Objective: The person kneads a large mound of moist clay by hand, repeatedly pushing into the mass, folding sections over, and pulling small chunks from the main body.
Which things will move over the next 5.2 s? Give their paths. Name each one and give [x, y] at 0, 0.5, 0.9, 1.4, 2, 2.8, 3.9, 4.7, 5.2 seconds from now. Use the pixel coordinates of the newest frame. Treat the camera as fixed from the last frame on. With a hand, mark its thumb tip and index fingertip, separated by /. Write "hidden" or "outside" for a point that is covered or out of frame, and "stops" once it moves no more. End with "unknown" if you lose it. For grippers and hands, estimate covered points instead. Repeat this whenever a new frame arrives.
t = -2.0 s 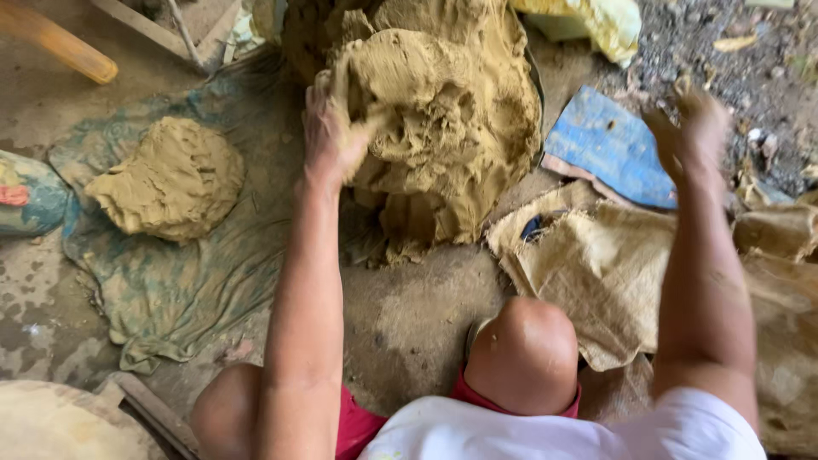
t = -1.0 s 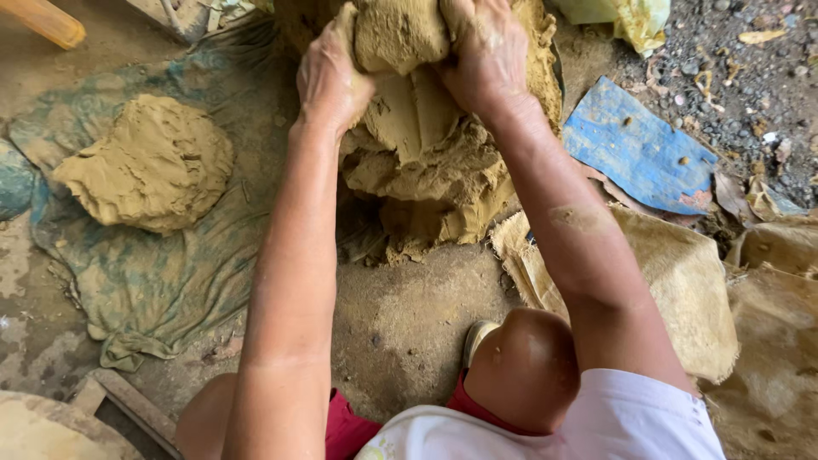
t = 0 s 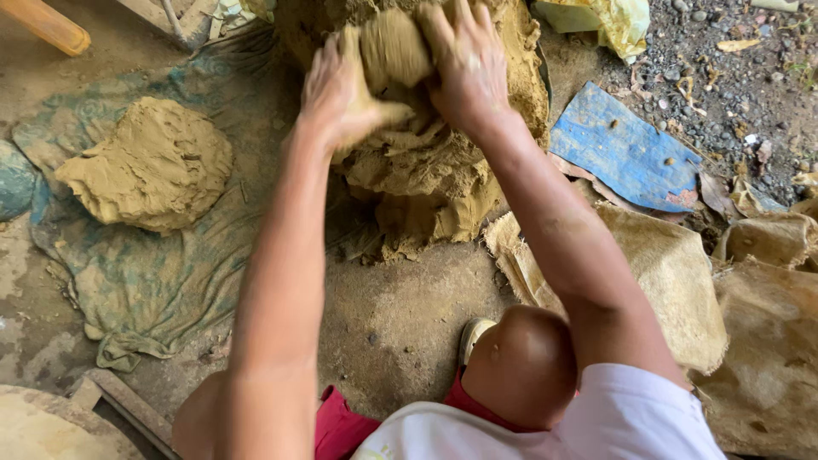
large lump of moist ochre clay: [394, 54] [397, 111] [386, 90] [377, 114] [466, 83] [419, 66] [415, 72] [440, 70] [435, 95]
left hand: [368, 79]/[344, 31] [365, 118]/[367, 63] [339, 107]/[278, 58] [356, 132]/[321, 118] [387, 29]/outside [471, 133]/[466, 100] [382, 177]/[379, 166] [448, 94]/[399, 40] [443, 137]/[387, 87]
right hand: [438, 78]/[427, 11] [428, 112]/[406, 89] [438, 55]/[408, 18] [412, 102]/[407, 78] [551, 145]/[585, 124] [476, 63]/[466, 57] [443, 81]/[443, 64] [587, 115]/[619, 32] [457, 138]/[455, 53]

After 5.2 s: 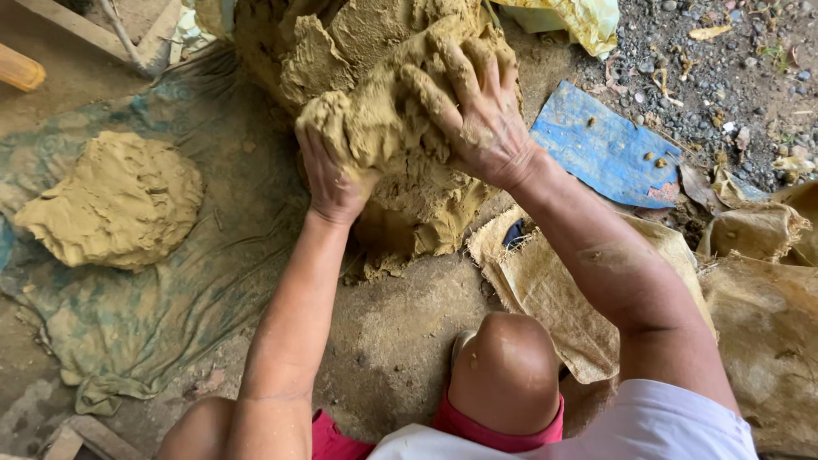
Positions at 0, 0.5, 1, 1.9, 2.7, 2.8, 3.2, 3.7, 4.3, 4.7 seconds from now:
large lump of moist ochre clay: [394, 112] [375, 63] [403, 126] [397, 139] [404, 133] [420, 142] [406, 96] [402, 64] [411, 98] [364, 262]
left hand: [409, 153]/[342, 108] [336, 118]/[311, 49] [399, 159]/[352, 115] [391, 188]/[354, 116] [359, 143]/[355, 78] [360, 157]/[380, 103] [343, 102]/[354, 54] [321, 56]/[325, 6] [348, 98]/[330, 69] [325, 252]/[264, 248]
right hand: [422, 155]/[406, 72] [444, 69]/[432, 17] [440, 160]/[427, 66] [437, 165]/[403, 115] [425, 230]/[404, 179] [448, 206]/[461, 133] [431, 132]/[438, 56] [479, 98]/[543, 20] [474, 126]/[479, 101] [430, 246]/[447, 230]

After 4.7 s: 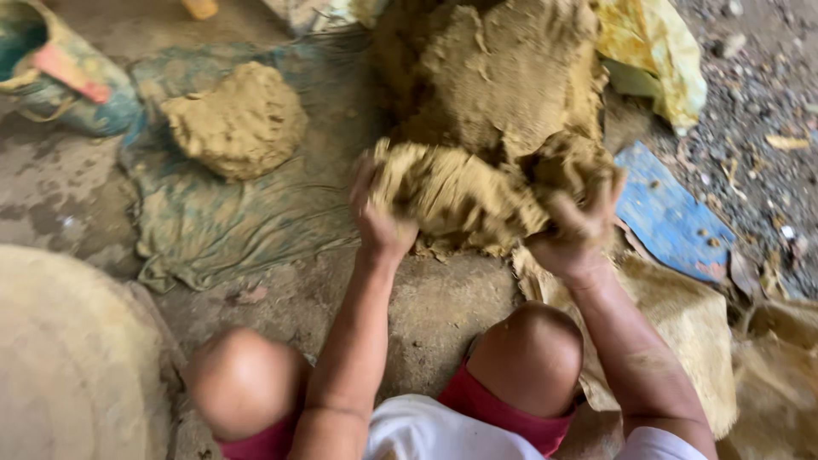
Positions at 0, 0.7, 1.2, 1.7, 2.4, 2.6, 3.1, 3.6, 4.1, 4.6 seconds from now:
large lump of moist ochre clay: [460, 194] [198, 82] [214, 133] stops
small lump of moist ochre clay: [573, 166] [308, 60] [380, 161] [473, 182] [406, 101] [375, 123] [347, 103] [375, 136] [347, 119] [363, 154]
left hand: [435, 175]/[400, 149] [224, 172]/[211, 162] [286, 174]/[280, 159] [461, 163]/[444, 134] [383, 108]/[380, 76] [344, 110]/[300, 57] [294, 121]/[294, 98] [342, 117]/[338, 106] [246, 111]/[283, 88] [319, 124]/[302, 128]
right hand: [512, 205]/[534, 191] [295, 132]/[277, 89] [352, 197]/[343, 162] [474, 219]/[489, 158] [442, 112]/[436, 81] [401, 133]/[392, 99] [381, 94]/[386, 32] [341, 121]/[357, 97] [332, 136]/[338, 57] [339, 133]/[345, 114]

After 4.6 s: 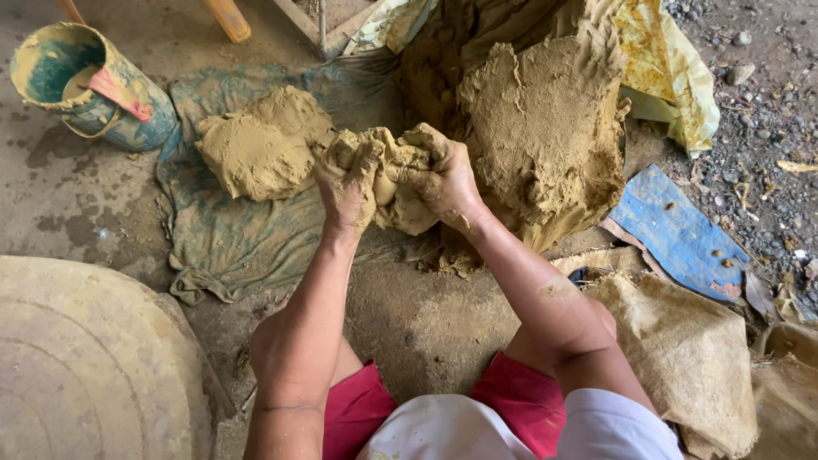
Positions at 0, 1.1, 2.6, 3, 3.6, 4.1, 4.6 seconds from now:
small lump of moist ochre clay: [390, 176] [399, 139] [279, 145] [269, 141] stops
rough slab of moist ochre clay: hidden hidden hidden hidden [529, 228] [519, 247] [508, 278]
left hand: [365, 153]/[344, 155] [306, 149]/[310, 93] [362, 148]/[352, 131] [458, 231]/[449, 219] [504, 210]/[490, 216] [549, 209]/[518, 226] [534, 205]/[503, 225]
right hand: [392, 166]/[398, 148] [424, 131]/[427, 118] [540, 152]/[549, 138] [600, 216]/[596, 210] [583, 214]/[565, 227] [536, 235]/[549, 256] [521, 264]/[524, 278]

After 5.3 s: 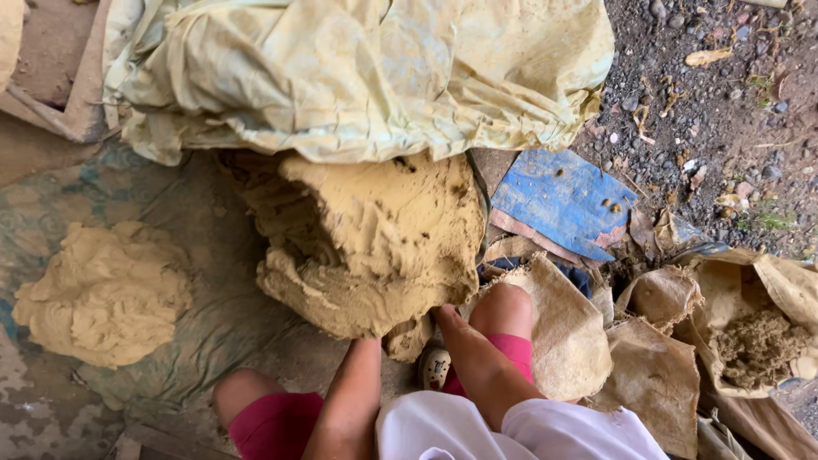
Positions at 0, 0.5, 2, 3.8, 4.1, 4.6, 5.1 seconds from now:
rough slab of moist ochre clay: [406, 335] [405, 335] [350, 392] [334, 312] [318, 300] [325, 324] [330, 333]
left hand: [390, 269]/[375, 273] [389, 265]/[373, 271] [324, 366]/[312, 353] [314, 300]/[279, 297] [272, 351]/[234, 321] [302, 356]/[283, 306] [306, 370]/[274, 313]
right hand: [414, 285]/[426, 288] [404, 272]/[417, 272] [364, 403]/[388, 393] unknown

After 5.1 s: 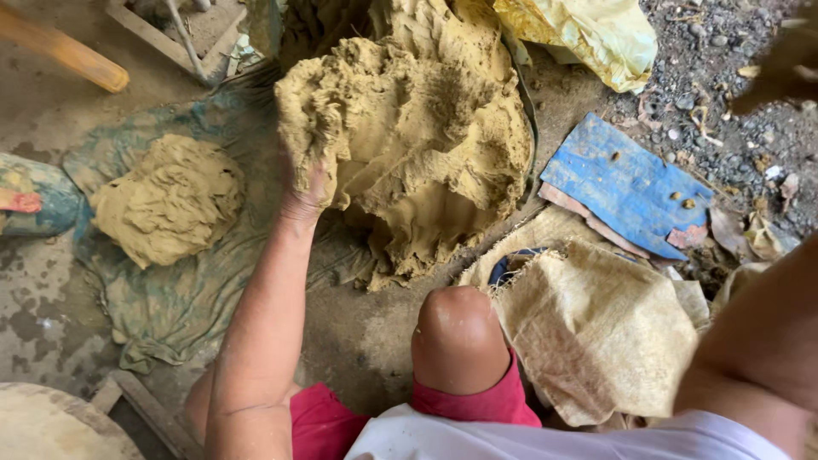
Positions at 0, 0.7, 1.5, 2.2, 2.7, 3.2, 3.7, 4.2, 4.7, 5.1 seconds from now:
rough slab of moist ochre clay: [358, 102] [364, 107] [355, 82] [351, 78] [338, 83] [350, 81] [349, 78] [356, 76] [349, 78] [359, 82]
left hand: [325, 123]/[309, 73] [388, 182]/[334, 65] [375, 131]/[291, 97] [335, 114]/[305, 85] [329, 107]/[309, 82] [335, 106]/[308, 78] [331, 108]/[309, 82] [332, 113]/[306, 83] [330, 107]/[310, 79] [339, 120]/[305, 95]

